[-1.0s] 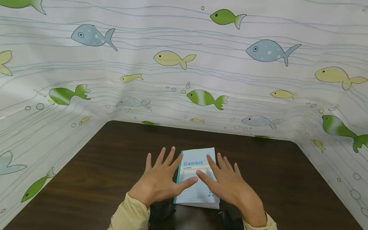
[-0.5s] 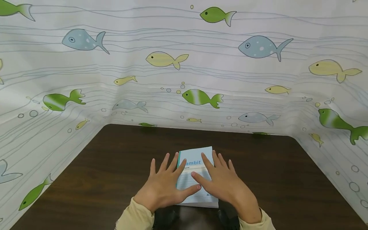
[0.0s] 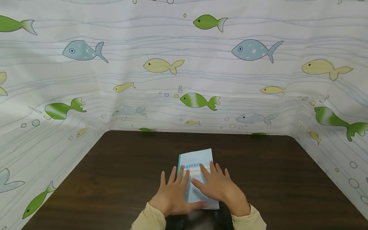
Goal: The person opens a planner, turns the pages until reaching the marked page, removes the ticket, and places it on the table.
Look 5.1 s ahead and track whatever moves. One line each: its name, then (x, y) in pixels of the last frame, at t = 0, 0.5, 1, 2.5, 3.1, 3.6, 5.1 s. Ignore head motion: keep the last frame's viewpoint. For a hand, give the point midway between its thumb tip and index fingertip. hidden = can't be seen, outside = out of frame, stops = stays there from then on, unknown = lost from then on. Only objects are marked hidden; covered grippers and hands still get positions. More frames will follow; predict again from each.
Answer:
light blue Gambit notebook: (198, 180) (198, 180) (196, 181) (198, 177) (197, 175) (195, 174) (189, 170)
left hand: (195, 187) (192, 194) (187, 192) (187, 191) (180, 180) (175, 177) (180, 179)
right hand: (194, 174) (196, 179) (198, 176) (217, 162) (221, 161) (214, 165) (200, 179)

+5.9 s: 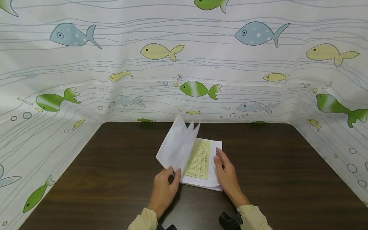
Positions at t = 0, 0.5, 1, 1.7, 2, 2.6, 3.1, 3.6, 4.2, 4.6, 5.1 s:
light blue Gambit notebook: (189, 158) (187, 159) (194, 162) (192, 162) (187, 165) (186, 166) stops
left hand: (176, 176) (173, 169) (182, 175) (169, 163) (156, 162) (176, 179) (173, 183) (181, 184) (193, 188) (191, 182) (188, 180)
right hand: (212, 154) (204, 162) (217, 155) (223, 155) (223, 155) (214, 160) (213, 162) (211, 160) (210, 160) (207, 162) (205, 164)

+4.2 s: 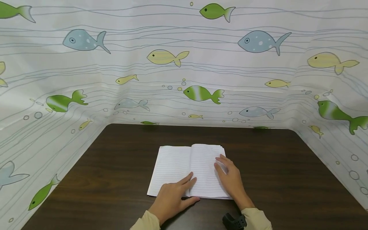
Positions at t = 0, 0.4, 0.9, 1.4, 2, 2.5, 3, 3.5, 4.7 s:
left hand: (195, 190) (193, 185) (190, 182) (180, 174) (162, 166) (192, 186) (195, 189) stops
right hand: (212, 164) (209, 165) (207, 167) (217, 159) (215, 162) (215, 162) (214, 163) (213, 166) (215, 173)

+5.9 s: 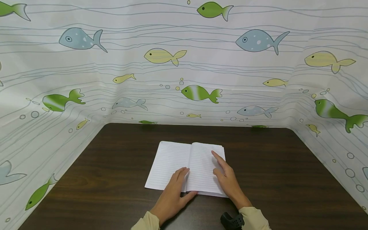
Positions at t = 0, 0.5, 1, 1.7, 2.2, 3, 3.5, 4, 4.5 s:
left hand: (190, 183) (190, 182) (192, 184) (191, 183) (189, 182) (183, 178) (194, 187) stops
right hand: (212, 162) (213, 161) (214, 160) (213, 161) (223, 153) (214, 158) stops

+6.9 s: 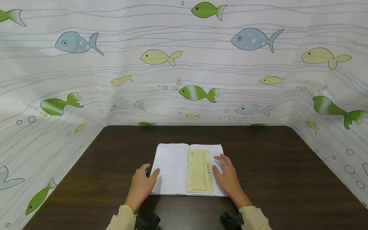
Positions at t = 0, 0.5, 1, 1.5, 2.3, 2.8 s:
light blue Gambit notebook: (189, 169) (188, 169) (189, 169) (188, 169) (188, 169) (201, 170)
yellow paper ticket: (201, 171) (201, 171) (219, 163) (248, 163) (255, 163) (255, 163)
left hand: (150, 169) (156, 172) (155, 169) (153, 168) (148, 161) (183, 174)
right hand: (211, 163) (208, 164) (220, 162) (250, 162) (210, 171) (215, 155)

